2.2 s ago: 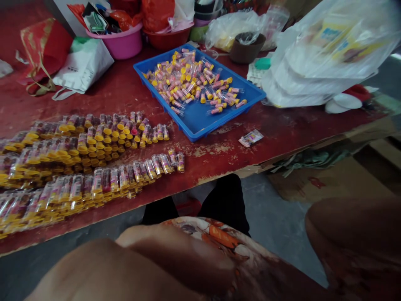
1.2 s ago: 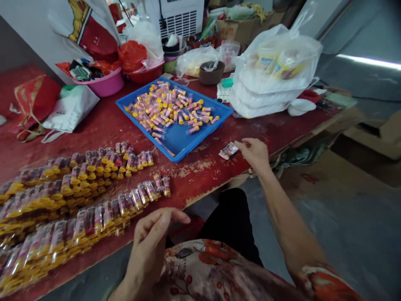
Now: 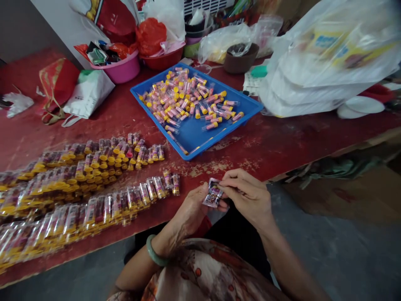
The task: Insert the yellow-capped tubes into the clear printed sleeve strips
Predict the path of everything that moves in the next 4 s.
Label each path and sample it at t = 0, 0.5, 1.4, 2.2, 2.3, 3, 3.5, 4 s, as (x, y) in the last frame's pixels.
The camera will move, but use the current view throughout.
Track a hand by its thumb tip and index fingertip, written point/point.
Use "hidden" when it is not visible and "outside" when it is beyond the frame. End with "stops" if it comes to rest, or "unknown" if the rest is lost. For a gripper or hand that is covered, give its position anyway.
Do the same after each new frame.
stack of clear printed sleeves: (213, 194) (210, 198) (213, 201) (234, 179) (237, 178) (237, 189) (233, 187) (233, 169)
left hand: (209, 182)/(224, 191) (206, 187)/(219, 193) (210, 191)/(220, 195) (233, 167)/(242, 180) (237, 164)/(245, 175) (245, 169)/(253, 182) (238, 168)/(241, 183) (234, 157)/(238, 169)
right hand: (223, 185)/(218, 185) (221, 192)/(215, 195) (222, 192)/(215, 194) (248, 167)/(246, 171) (250, 166)/(249, 170) (255, 178)/(247, 181) (246, 177)/(241, 177) (282, 160)/(288, 152)

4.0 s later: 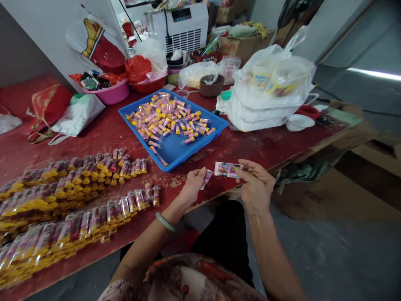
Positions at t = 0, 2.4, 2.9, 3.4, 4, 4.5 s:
stack of clear printed sleeves: (206, 178) (111, 225) (130, 219) (137, 212) (147, 205) (147, 205)
single clear printed sleeve: (227, 170) (213, 176) stops
pink tube with yellow cap: hidden hidden hidden hidden (172, 201) (178, 216)
left hand: (206, 167)/(210, 178) (123, 227)/(131, 219) (135, 218)/(144, 209) (139, 211)/(145, 208) (158, 205)/(157, 200) (155, 199)/(154, 197)

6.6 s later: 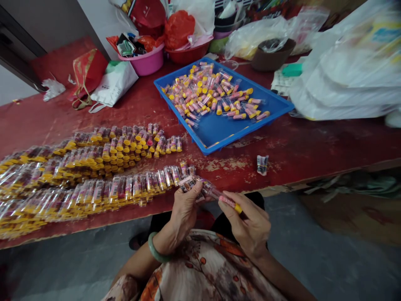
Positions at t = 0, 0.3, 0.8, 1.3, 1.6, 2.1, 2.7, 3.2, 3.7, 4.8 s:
stack of clear printed sleeves: (190, 185) (189, 184) (191, 186) (189, 188) (189, 189) (189, 190) (199, 204) (197, 197) (194, 196) (193, 198)
pink tube with yellow cap: (226, 200) (225, 199) (221, 200) (220, 199) (220, 199) (212, 198) (215, 203) (216, 203) (212, 201) (209, 197)
left hand: (203, 182)/(199, 182) (202, 181)/(200, 184) (207, 187)/(204, 186) (204, 188)/(203, 190) (204, 188)/(205, 189) (206, 193)/(206, 195) (220, 217)/(220, 218) (214, 206)/(214, 199) (215, 204)/(211, 198) (214, 206)/(211, 200)
right hand: (224, 202)/(224, 194) (223, 200)/(225, 192) (219, 204)/(220, 197) (216, 204)/(221, 195) (217, 204)/(221, 195) (215, 210)/(212, 190) (210, 216)/(216, 185) (208, 217)/(215, 185) (214, 211)/(218, 191) (220, 211)/(216, 203)

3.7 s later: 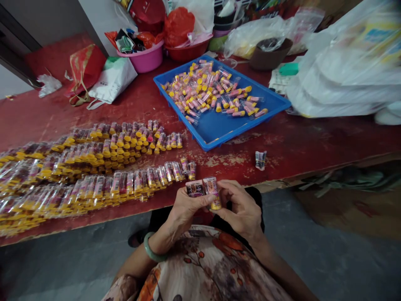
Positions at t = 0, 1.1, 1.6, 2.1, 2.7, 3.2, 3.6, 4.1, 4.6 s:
stack of clear printed sleeves: (195, 189) (195, 191) (193, 192) (166, 187) (129, 190) (141, 198) (162, 186) stops
pink tube with yellow cap: (213, 194) (210, 190) (209, 188) (183, 182) (159, 125) (163, 123) stops
pink tube with yellow cap: hidden hidden hidden hidden hidden hidden hidden (192, 183) (194, 192)
left hand: (217, 196)/(213, 191) (215, 198)/(213, 193) (213, 197)/(211, 193) (182, 186)/(182, 181) (133, 179)/(146, 183) (144, 187)/(156, 187) (169, 182)/(172, 181) (176, 183)/(176, 180) (172, 180)/(172, 177)
right hand: (216, 204)/(219, 184) (221, 204)/(218, 194) (218, 204)/(214, 196) (186, 194)/(183, 180) (154, 126)/(161, 125) (175, 115)/(178, 114) (224, 108)/(229, 106) (180, 190)/(185, 178) unknown

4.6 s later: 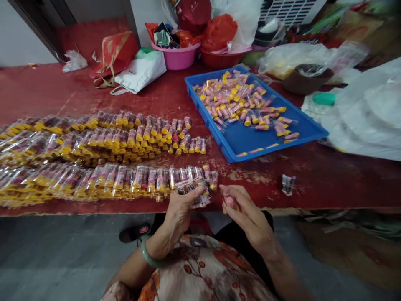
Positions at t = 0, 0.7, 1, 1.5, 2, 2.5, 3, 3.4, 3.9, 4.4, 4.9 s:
stack of clear printed sleeves: (194, 190) (195, 194) (194, 193) (195, 195) (194, 197) (197, 201) (205, 205) (206, 205) (200, 201) (180, 208) (180, 195)
pink tube with yellow cap: (228, 205) (230, 219) (225, 214) (220, 213) (224, 219) (216, 210) (220, 204) (220, 204) (214, 194) (185, 119) (188, 122)
left hand: (206, 186)/(200, 182) (207, 190)/(203, 191) (206, 190)/(203, 191) (210, 194)/(207, 194) (212, 196)/(208, 196) (215, 201)/(212, 196) (226, 215)/(222, 207) (227, 215)/(224, 208) (223, 213)/(217, 205) (181, 194)/(191, 199) (189, 189)/(190, 190)

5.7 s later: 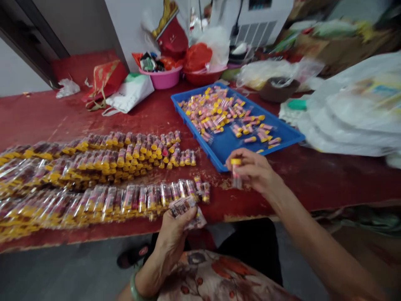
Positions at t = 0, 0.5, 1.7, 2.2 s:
stack of clear printed sleeves: (187, 211) (192, 213) (183, 217) (183, 219)
pink tube with yellow cap: (236, 171) (222, 233) (234, 250) (229, 251)
left hand: (198, 208)/(194, 205) (205, 214)/(202, 210) (201, 217)/(194, 210) (200, 218)/(197, 215)
right hand: (232, 168)/(227, 160) (208, 220)/(210, 225) (239, 256)/(240, 248) (233, 259)/(237, 254)

